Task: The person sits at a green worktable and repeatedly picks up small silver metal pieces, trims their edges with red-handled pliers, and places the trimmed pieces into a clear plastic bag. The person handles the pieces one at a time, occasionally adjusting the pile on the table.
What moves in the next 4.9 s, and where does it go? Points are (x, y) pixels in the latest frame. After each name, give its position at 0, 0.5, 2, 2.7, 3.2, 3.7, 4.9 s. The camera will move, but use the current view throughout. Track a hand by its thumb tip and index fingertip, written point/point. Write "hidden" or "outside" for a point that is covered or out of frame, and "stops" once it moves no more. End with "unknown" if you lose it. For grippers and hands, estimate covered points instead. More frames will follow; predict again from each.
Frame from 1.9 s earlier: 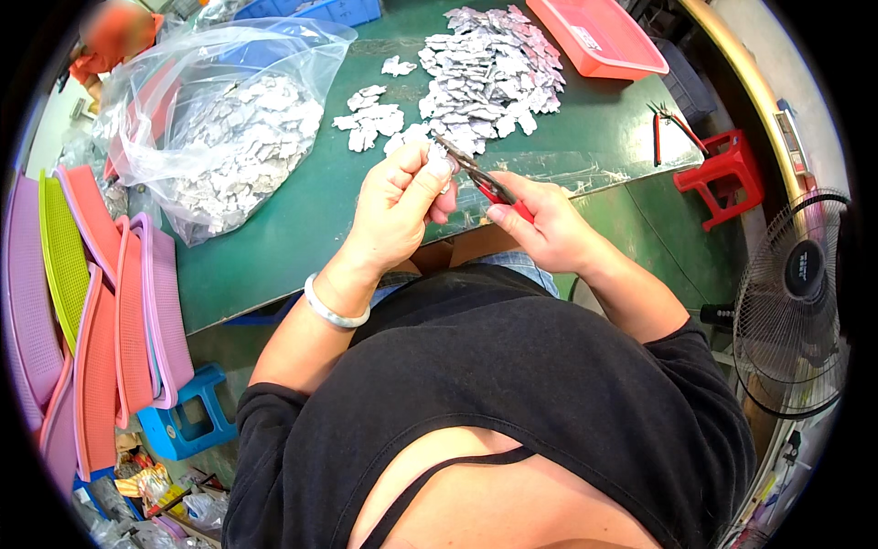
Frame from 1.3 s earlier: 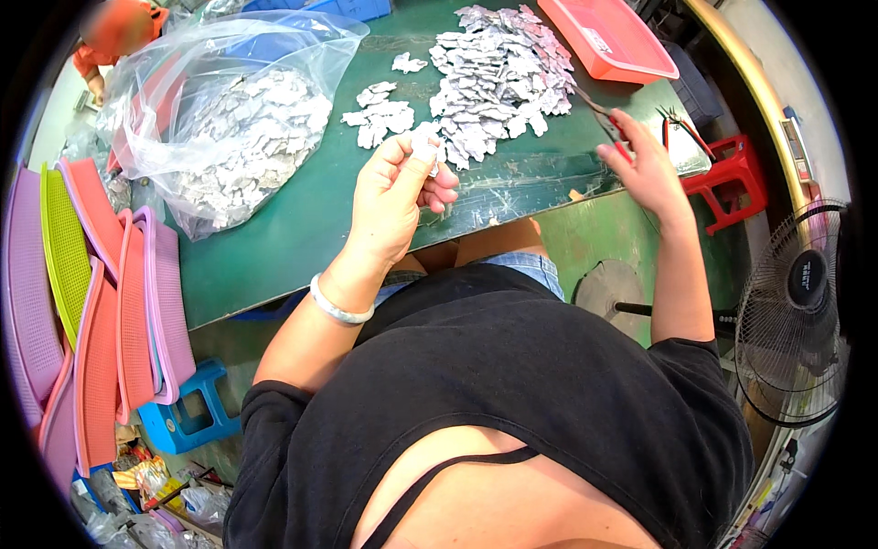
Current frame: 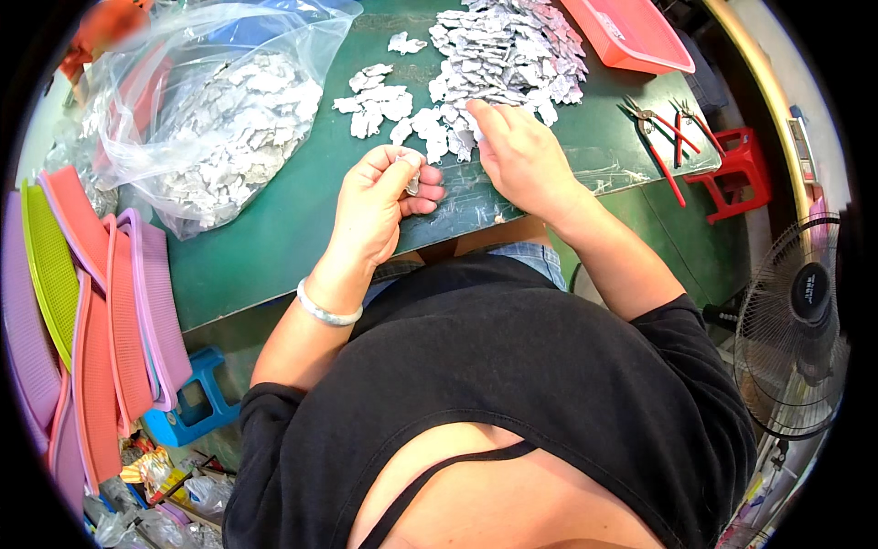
handful of silver metal pieces: (410, 169) (412, 160) (399, 183) (407, 176) (407, 167) (376, 173) (391, 179)
left hand: (413, 156)/(421, 160) (378, 139)/(421, 141) (403, 171)/(408, 154) (401, 150)/(408, 147) (393, 148)/(403, 137) (355, 144)/(380, 135) (379, 153)/(388, 151)
right hand: (485, 141)/(475, 105) (465, 144)/(462, 112) (476, 139)/(468, 97) (448, 153)/(428, 120) (441, 152)/(421, 114) (448, 146)/(437, 102) (437, 125)/(421, 91)

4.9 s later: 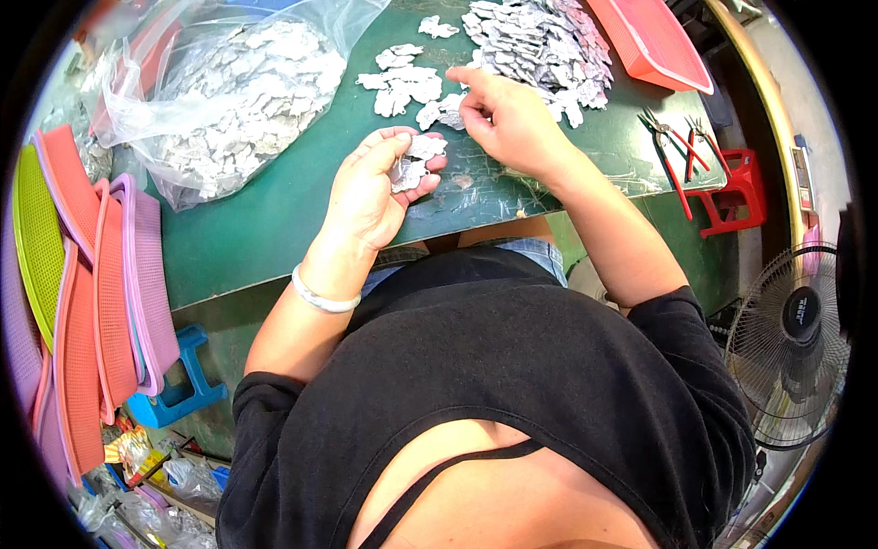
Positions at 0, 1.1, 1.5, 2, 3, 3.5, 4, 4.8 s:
handful of silver metal pieces: (414, 162) (390, 166) (391, 163) (400, 167) (388, 164) (393, 154) (392, 148) (399, 145)
left hand: (404, 134)/(413, 133) (391, 127)/(392, 118) (388, 122)/(393, 124) (404, 129)/(410, 121) (396, 132)/(393, 118) (401, 122)/(398, 121) (384, 113)/(392, 114) (396, 125)/(395, 119)
right hand: (465, 113)/(453, 76) (426, 105)/(407, 71) (463, 115)/(433, 77) (457, 102)/(437, 63) (435, 104)/(416, 62) (422, 98)/(409, 70) (421, 90)/(402, 55) (429, 108)/(410, 73)

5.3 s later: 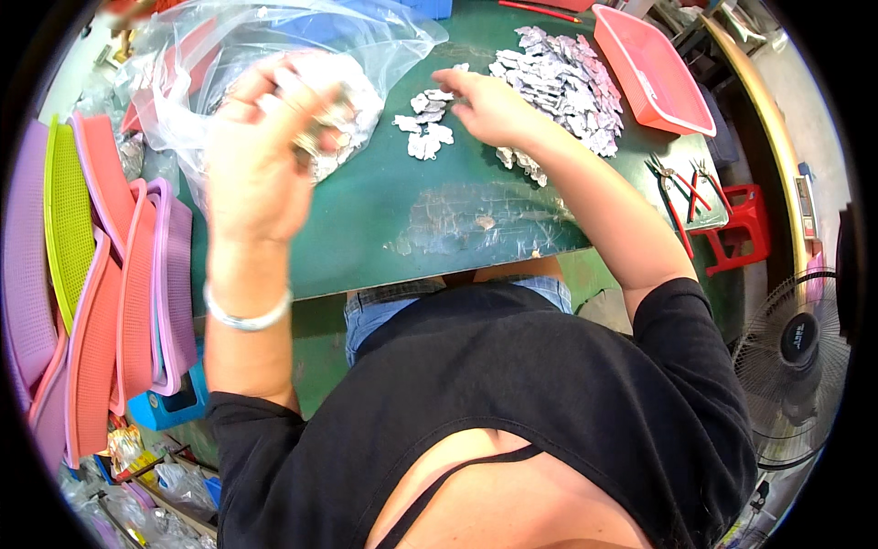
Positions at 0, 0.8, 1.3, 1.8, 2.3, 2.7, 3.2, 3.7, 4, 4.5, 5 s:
small pile of silver metal pieces: (428, 121) (473, 170) stops
few silver metal pieces: hidden (403, 126) (417, 138) (420, 149) (430, 142) (414, 155) (421, 171) (375, 181) (374, 186) (402, 188) (427, 195)
left hand: (318, 80)/(317, 63) (395, 156)/(397, 140) (408, 142)/(407, 132) (414, 151)/(405, 135) (423, 126)/(431, 128) (369, 107)/(447, 129) (363, 123)/(443, 141) (338, 145)/(385, 153) (344, 151)/(383, 158) (390, 163)/(412, 161) (424, 168)/(438, 165)
right hand: (453, 106)/(435, 77) (490, 158)/(457, 130) (470, 175)/(443, 137) (482, 139)/(466, 111) (489, 140)/(472, 116) (490, 141)/(471, 115) (457, 132)/(438, 101) (442, 172)/(409, 127) (437, 160)/(412, 124) (488, 156)/(455, 120) (472, 148)/(456, 111)

